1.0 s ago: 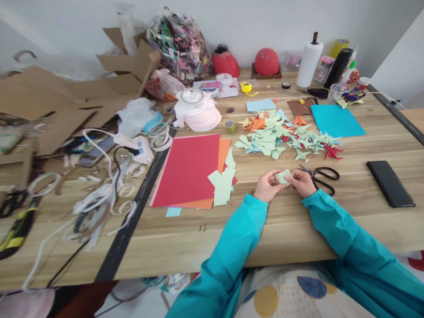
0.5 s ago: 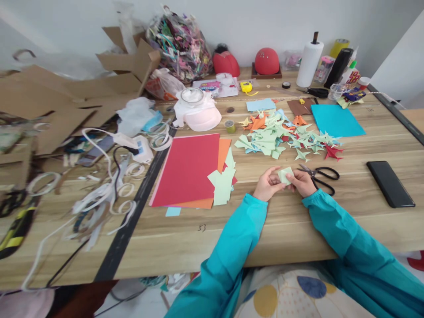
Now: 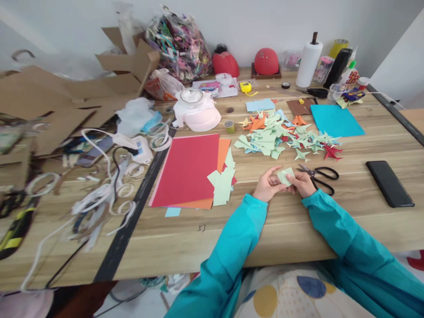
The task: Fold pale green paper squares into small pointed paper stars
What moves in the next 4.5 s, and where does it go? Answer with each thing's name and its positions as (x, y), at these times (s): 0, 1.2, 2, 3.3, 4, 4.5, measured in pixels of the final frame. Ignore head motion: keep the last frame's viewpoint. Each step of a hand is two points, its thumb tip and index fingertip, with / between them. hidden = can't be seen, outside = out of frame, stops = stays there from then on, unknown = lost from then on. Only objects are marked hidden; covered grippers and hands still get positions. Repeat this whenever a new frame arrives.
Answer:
pale green folded paper: (286, 177) (294, 178) (294, 184) (290, 176) (288, 177) (282, 171)
left hand: (289, 187)/(282, 167) (292, 188)/(287, 190) (294, 188)/(287, 193) (290, 185)/(286, 191) (291, 184)/(287, 191) (283, 179)/(277, 191)
right hand: (286, 176)/(286, 186) (283, 184)/(286, 184) (289, 173)/(288, 182) (286, 176)/(292, 191) (286, 178)/(290, 192) (293, 169)/(293, 184)

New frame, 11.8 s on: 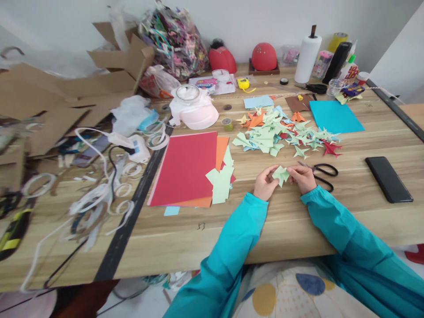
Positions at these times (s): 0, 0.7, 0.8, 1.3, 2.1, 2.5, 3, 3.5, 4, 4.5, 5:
left hand: (282, 179)/(279, 167) (281, 177)/(280, 172) (282, 177)/(280, 174) (283, 176)/(282, 176) (277, 171)/(281, 173) (280, 172)/(282, 173) (281, 173)/(281, 174) (283, 174)/(282, 173) (283, 176)/(281, 175) (283, 177)/(280, 176) (285, 179)/(285, 174)
right hand: (287, 169)/(286, 171) (282, 177)/(283, 174) (283, 176)/(284, 174) (282, 177)/(284, 178) (285, 173)/(286, 173) (282, 176)/(286, 174) stops

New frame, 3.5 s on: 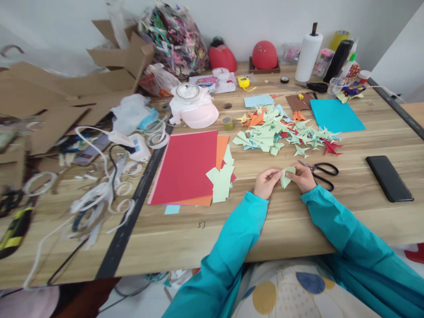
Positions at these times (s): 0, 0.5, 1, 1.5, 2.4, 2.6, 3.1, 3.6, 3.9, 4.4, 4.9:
pale green folded paper: (286, 177) (285, 178) (285, 178) (285, 179) (284, 187) (283, 187) (284, 189) (284, 189) (284, 189) (283, 185) (283, 190)
left hand: (283, 173)/(282, 172) (283, 175)/(281, 174) (283, 176)/(281, 175) (285, 178)/(285, 173) (287, 181)/(288, 178) (287, 180)/(287, 179) (289, 182)/(292, 180) (291, 184)/(290, 183) (293, 187)/(288, 187) (286, 182)/(290, 177) (287, 181)/(288, 182)
right hand: (284, 176)/(286, 172) (284, 177)/(285, 174) (283, 177)/(284, 174) (283, 178)/(284, 174) (280, 183)/(282, 179) (279, 183)/(281, 181) (279, 184)/(282, 184) stops

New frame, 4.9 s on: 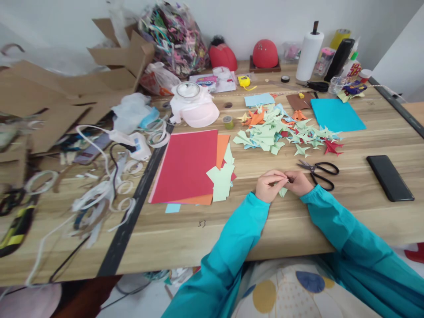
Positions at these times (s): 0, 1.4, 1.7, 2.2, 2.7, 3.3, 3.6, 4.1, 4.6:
pale green folded paper: (283, 189) (282, 190) (282, 188) (283, 178) (279, 174) (279, 175) (279, 176) (280, 177) (281, 178)
left hand: (288, 181)/(289, 182) (287, 179)/(288, 179) (285, 177)/(287, 177) (280, 173)/(281, 171) (278, 171)/(276, 168) (279, 172)/(276, 169) (281, 173)/(277, 170) (284, 176)/(279, 171) (285, 176)/(280, 172)
right hand: (278, 183)/(281, 185) (278, 184)/(281, 185) (277, 183)/(282, 184) (285, 174)/(284, 177) (286, 173)/(284, 178) (284, 174)/(283, 178) (282, 175)/(283, 177) stops

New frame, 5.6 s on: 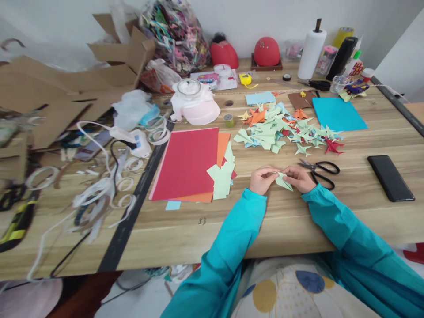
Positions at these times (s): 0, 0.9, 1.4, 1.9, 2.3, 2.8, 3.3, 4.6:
left hand: (280, 174)/(281, 171) (278, 171)/(279, 171) (274, 167)/(277, 169) (279, 170)/(279, 173) (277, 167)/(280, 172) (281, 171)/(281, 175) (281, 170)/(280, 177) (283, 171)/(281, 180)

